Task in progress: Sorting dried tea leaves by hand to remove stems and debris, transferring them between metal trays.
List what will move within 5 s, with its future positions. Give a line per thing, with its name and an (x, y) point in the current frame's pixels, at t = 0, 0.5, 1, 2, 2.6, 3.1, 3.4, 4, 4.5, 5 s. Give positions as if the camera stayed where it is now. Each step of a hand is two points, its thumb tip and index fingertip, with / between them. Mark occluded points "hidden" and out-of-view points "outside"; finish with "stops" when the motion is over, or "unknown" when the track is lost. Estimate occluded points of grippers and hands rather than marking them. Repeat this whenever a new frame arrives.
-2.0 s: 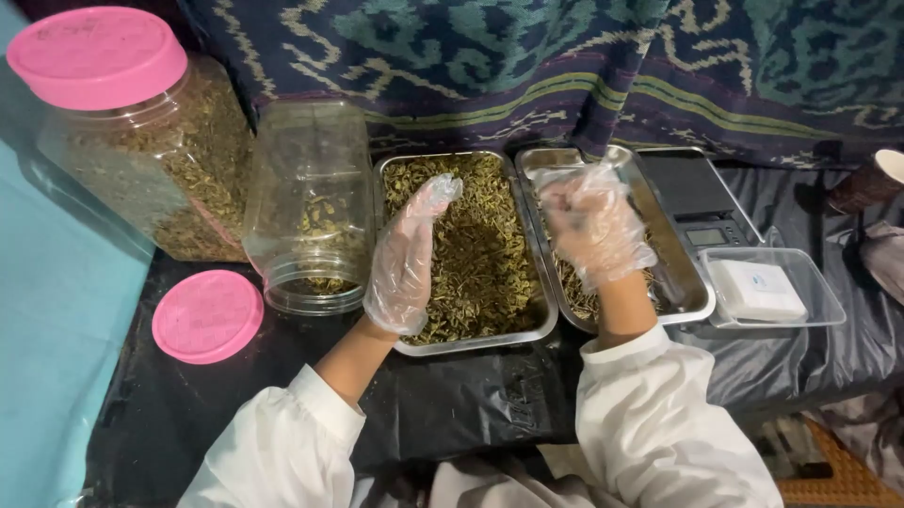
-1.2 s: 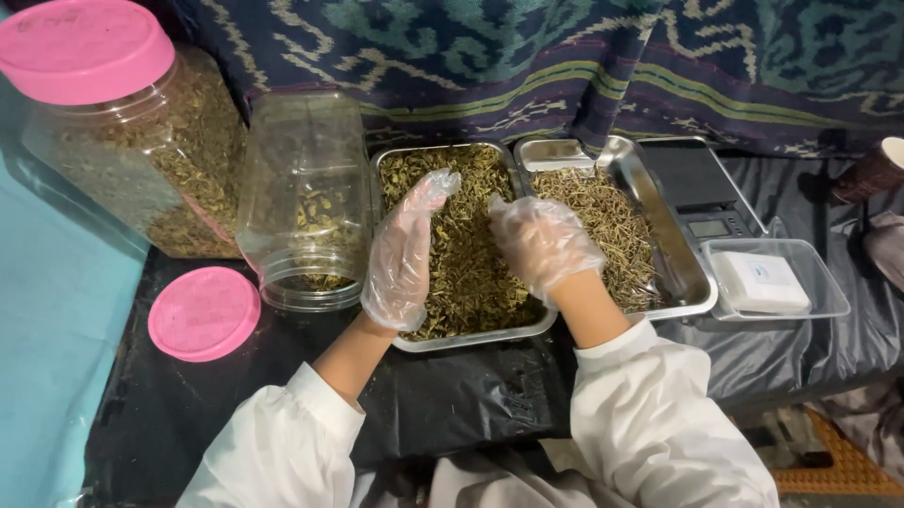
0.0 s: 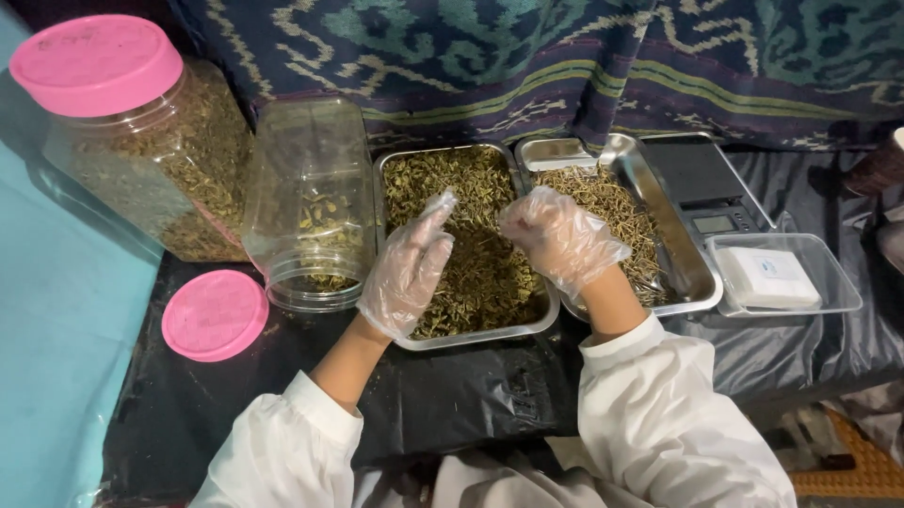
left hand: (442, 242)/(452, 197) (436, 240)/(434, 192) (436, 235)/(428, 185) (437, 236)/(429, 188) stops
right hand: (506, 230)/(507, 231) (563, 218)/(547, 217) (512, 257)/(501, 247) (506, 240)/(498, 238) (511, 234)/(505, 236) (540, 209)/(533, 209) (578, 183)/(591, 149) (511, 246)/(498, 232) (504, 230)/(493, 231) (502, 230)/(485, 208)

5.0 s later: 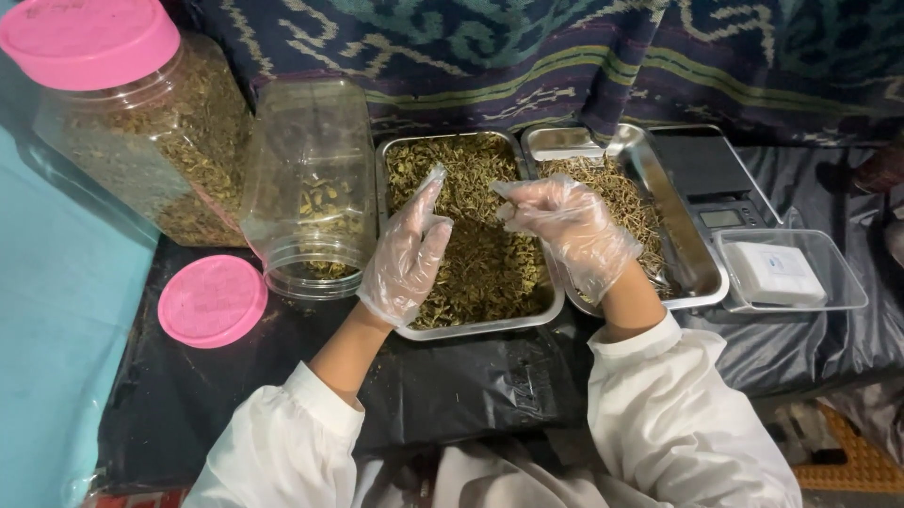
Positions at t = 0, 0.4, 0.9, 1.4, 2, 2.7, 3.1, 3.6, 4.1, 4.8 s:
right hand: (511, 219)/(494, 197) (512, 215)/(495, 201) (544, 214)/(521, 194) (578, 209)/(568, 207) (545, 219)/(533, 209) (526, 212)/(516, 198) (489, 250)/(480, 246) (496, 232)/(488, 228) (507, 251)/(501, 246) (512, 237)/(501, 234)

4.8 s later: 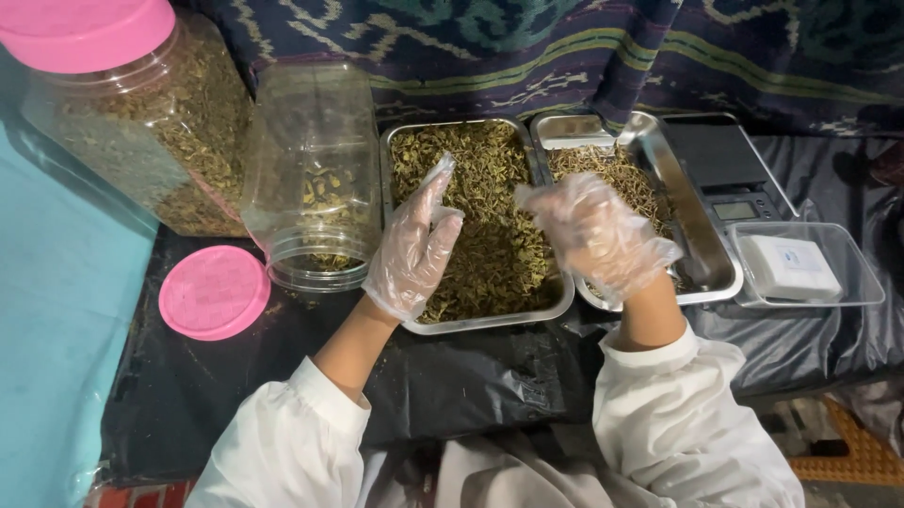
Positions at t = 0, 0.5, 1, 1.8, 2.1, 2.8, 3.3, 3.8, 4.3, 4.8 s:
right hand: (522, 230)/(511, 226) (495, 256)/(502, 255) (528, 224)/(514, 221) (536, 290)/(504, 241) (524, 249)/(488, 245) (547, 294)/(555, 290) (528, 229)/(513, 221) (491, 233)/(507, 227) (515, 218)/(517, 217) (511, 211)/(524, 205)

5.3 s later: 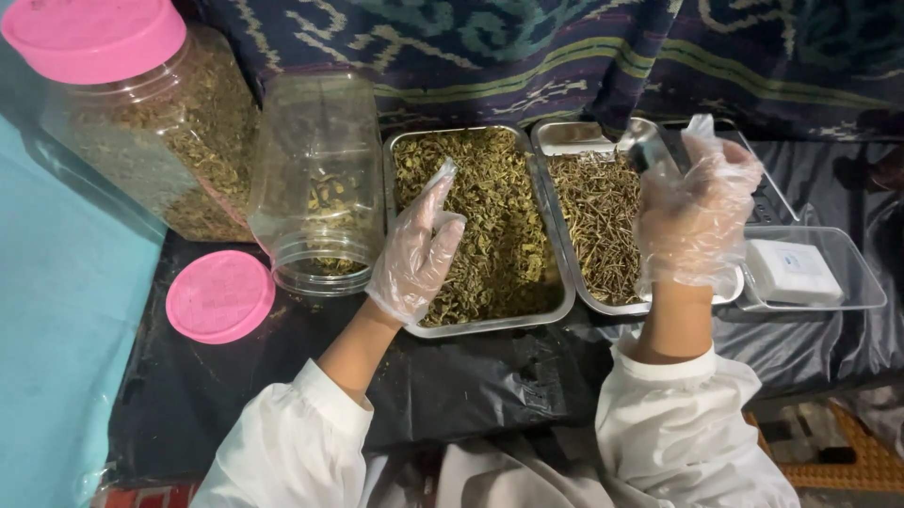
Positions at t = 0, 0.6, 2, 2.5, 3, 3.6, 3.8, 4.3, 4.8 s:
right hand: (668, 170)/(690, 140) (506, 252)/(480, 235) (533, 242)/(509, 215) (564, 225)/(549, 229) (504, 234)/(483, 235) (522, 222)/(504, 226) (571, 205)/(557, 194) (466, 304)/(428, 266) (474, 246)/(459, 219)

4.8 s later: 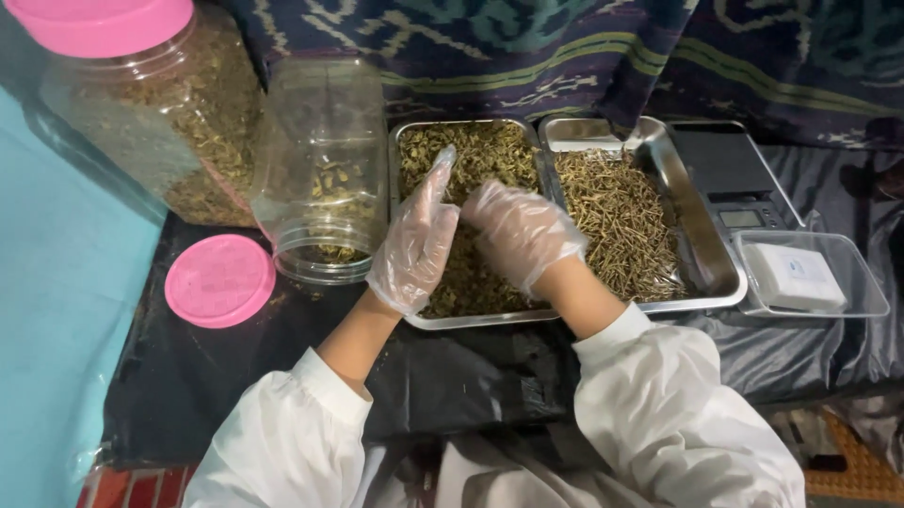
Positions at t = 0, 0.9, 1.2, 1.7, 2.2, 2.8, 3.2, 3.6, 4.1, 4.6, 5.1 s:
left hand: (456, 213)/(445, 158) (455, 211)/(442, 151) (455, 213)/(442, 154) (450, 214)/(429, 152) (450, 211)/(429, 146) (453, 211)/(434, 148) (450, 212)/(436, 150) (452, 210)/(438, 152) (452, 212)/(436, 150) (457, 215)/(442, 151) (457, 214)/(446, 151)
right hand: (480, 240)/(466, 212) (481, 224)/(488, 211) (484, 189)/(486, 163) (492, 218)/(472, 203) (473, 204)/(463, 195) (506, 191)/(492, 195) (605, 191)/(585, 179) (597, 211)/(596, 199) (528, 238)/(529, 228) (532, 214)/(528, 210) (543, 212)/(538, 215)

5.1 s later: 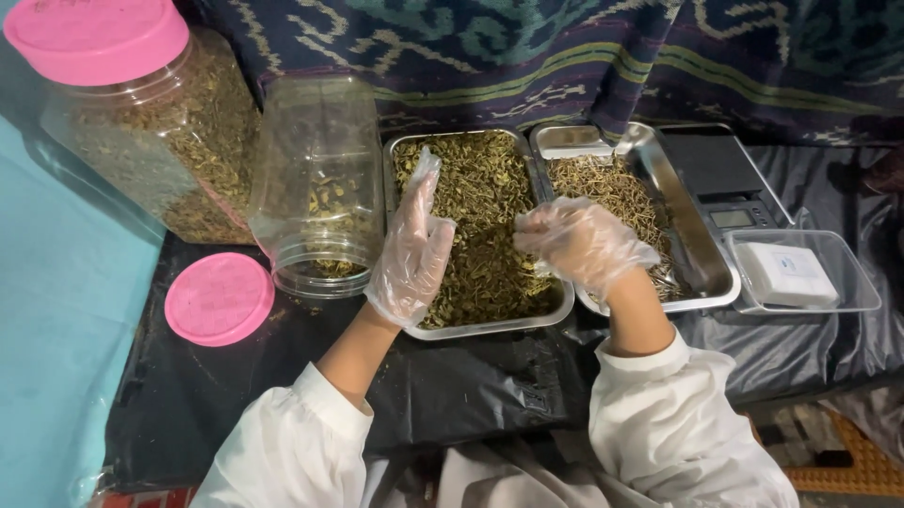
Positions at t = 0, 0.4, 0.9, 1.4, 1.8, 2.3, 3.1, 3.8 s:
small dried tea sprig: hidden hidden hidden hidden (611, 230) (594, 213) (484, 242) hidden
left hand: (448, 225)/(435, 164) (454, 221)/(435, 161) (451, 226)/(436, 166) (450, 223)/(433, 163) (445, 222)/(430, 159) (447, 223)/(438, 162) (484, 242)/(480, 255) (428, 226)/(423, 150)
right hand: (534, 220)/(530, 223) (515, 251)/(506, 244) (517, 235)/(520, 227) (564, 240)/(553, 221) (609, 243)/(598, 234) (606, 218)/(611, 238) (487, 274)/(488, 253) (479, 255)/(482, 230)

